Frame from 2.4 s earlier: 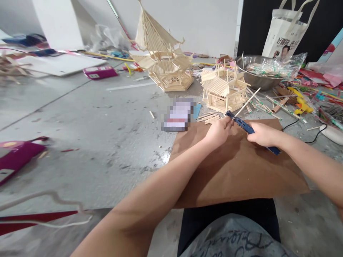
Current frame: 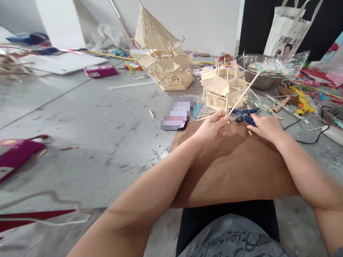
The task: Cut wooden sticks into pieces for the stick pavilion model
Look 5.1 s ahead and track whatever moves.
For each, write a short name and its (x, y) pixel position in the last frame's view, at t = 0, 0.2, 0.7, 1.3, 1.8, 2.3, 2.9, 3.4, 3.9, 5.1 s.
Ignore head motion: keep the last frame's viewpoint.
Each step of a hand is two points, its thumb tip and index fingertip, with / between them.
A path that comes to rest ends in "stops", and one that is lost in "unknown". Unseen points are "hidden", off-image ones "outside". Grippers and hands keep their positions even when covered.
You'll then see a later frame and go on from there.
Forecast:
thin wooden stick: (243, 95) (248, 99) (252, 117) (242, 125) (242, 125) (243, 127) (248, 126) (240, 110) (243, 122) (240, 125)
left hand: (232, 117)/(227, 122) (232, 118)/(229, 124) (237, 126)/(236, 133) (237, 129)/(232, 135) (237, 128)/(231, 135) (242, 130)/(235, 137) (237, 124)/(234, 128) (239, 129)/(235, 131) (242, 136)/(240, 137) (240, 137)/(238, 140)
right hand: (249, 127)/(251, 117) (244, 131)/(252, 123) (244, 125)/(238, 121) (241, 127)/(242, 126) (241, 127)/(243, 128) (242, 128)/(243, 130) (243, 128)/(239, 108) (251, 115)/(256, 100) (242, 126)/(240, 129) (238, 134)/(238, 135)

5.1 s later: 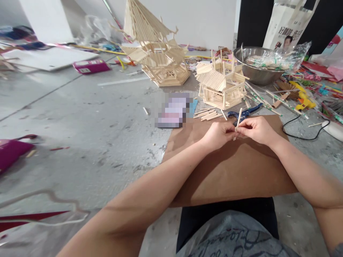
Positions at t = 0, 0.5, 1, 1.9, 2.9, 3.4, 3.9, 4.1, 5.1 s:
blue cutting pliers: (244, 115) (244, 115) (244, 115) (244, 115) (244, 115) (245, 118) (251, 104) (254, 94) (272, 82)
thin wooden stick: (238, 122) (240, 123) (238, 122) (241, 120) (239, 123) (229, 113) (227, 107) (229, 110) (219, 101)
left hand: (238, 134)/(236, 137) (238, 135)/(235, 139) (239, 135)/(237, 140) (239, 134)/(241, 137) (238, 137)/(236, 142) (235, 124)/(233, 130) (233, 122)/(229, 128) (234, 125)/(231, 132) (231, 114)/(231, 118)
right hand: (236, 131)/(236, 132) (235, 132)/(237, 133) (234, 129)/(235, 132) (237, 128)/(236, 130) (236, 131)/(237, 136) (250, 127)/(256, 126) unknown

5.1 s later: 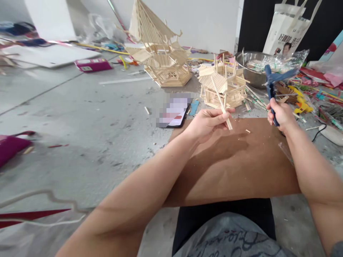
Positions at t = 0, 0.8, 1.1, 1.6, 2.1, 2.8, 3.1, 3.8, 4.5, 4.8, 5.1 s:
blue cutting pliers: (272, 86) (267, 93) (265, 92) (247, 102) (250, 107) (253, 106) (245, 115) (238, 119) stops
thin wooden stick: (221, 103) (227, 110) (228, 111) (233, 116) (236, 120) (225, 102) (225, 103) (232, 107) stops
left hand: (232, 116)/(232, 119) (236, 124)/(233, 128) (235, 124)/(233, 128) (239, 129)/(236, 134) (240, 133)/(237, 140) (225, 119)/(222, 129) (223, 118)/(220, 127) (223, 119)/(223, 122) stops
right hand: (272, 96)/(269, 108) (269, 105)/(269, 118) (267, 105)/(269, 117) (256, 115)/(264, 114) (263, 122)/(245, 120) (255, 122)/(255, 105) (250, 129)/(248, 110) (247, 131)/(243, 115) (251, 128)/(245, 117) (248, 129)/(245, 120) (248, 130)/(246, 124)

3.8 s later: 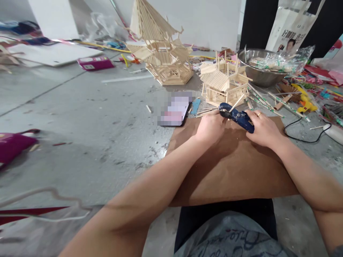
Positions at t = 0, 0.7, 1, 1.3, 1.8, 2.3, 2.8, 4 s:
thin wooden stick: (234, 106) (237, 106) (237, 106) (236, 108) (236, 108) (239, 104) (242, 101) (243, 104)
left hand: (225, 118)/(224, 121) (226, 119)/(226, 122) (228, 119)/(227, 122) (227, 120)/(226, 123) (228, 120)/(227, 125) (228, 117)/(227, 119) (233, 111)/(230, 117) (233, 116)/(229, 122)
right hand: (249, 130)/(245, 114) (253, 128)/(247, 116) (250, 128)/(247, 119) (250, 129)/(248, 123) (249, 131)/(247, 120) (249, 130)/(246, 116) (248, 128)/(244, 114) (249, 132)/(240, 113)

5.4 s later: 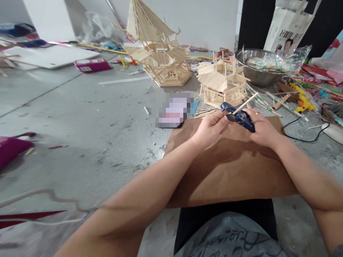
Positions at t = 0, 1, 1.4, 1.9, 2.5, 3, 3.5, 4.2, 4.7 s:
blue cutting pliers: (241, 118) (241, 118) (240, 118) (242, 116) (250, 113) (253, 112) stops
thin wooden stick: (242, 106) (242, 104) (240, 102) (242, 103) (236, 101) (241, 115) (239, 123) stops
left hand: (233, 117)/(228, 125) (234, 117)/(232, 123) (234, 115)/(232, 121) (236, 113)/(231, 122) (231, 112)/(228, 120) (234, 122)/(232, 130) (237, 126)/(228, 134) stops
right hand: (250, 132)/(239, 113) (249, 132)/(240, 116) (247, 131)/(241, 120) (250, 130)/(239, 110) (251, 123)/(256, 107) (248, 119)/(245, 114) (240, 124)/(242, 123) stops

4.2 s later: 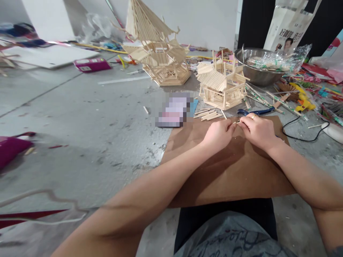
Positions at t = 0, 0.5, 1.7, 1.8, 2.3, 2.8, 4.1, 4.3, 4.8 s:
thin wooden stick: (237, 123) (238, 123) (239, 125) (239, 125) (241, 125) (236, 131) stops
left hand: (235, 125)/(227, 134) (235, 124)/(228, 133) (240, 125)/(236, 131) (241, 129)/(238, 133) (241, 134)/(239, 137) stops
right hand: (240, 123)/(241, 124) (240, 123)/(242, 124) (242, 125)/(235, 119) (241, 126)/(233, 119) (243, 120)/(241, 118) (240, 125)/(235, 126) (239, 127)/(236, 122) stops

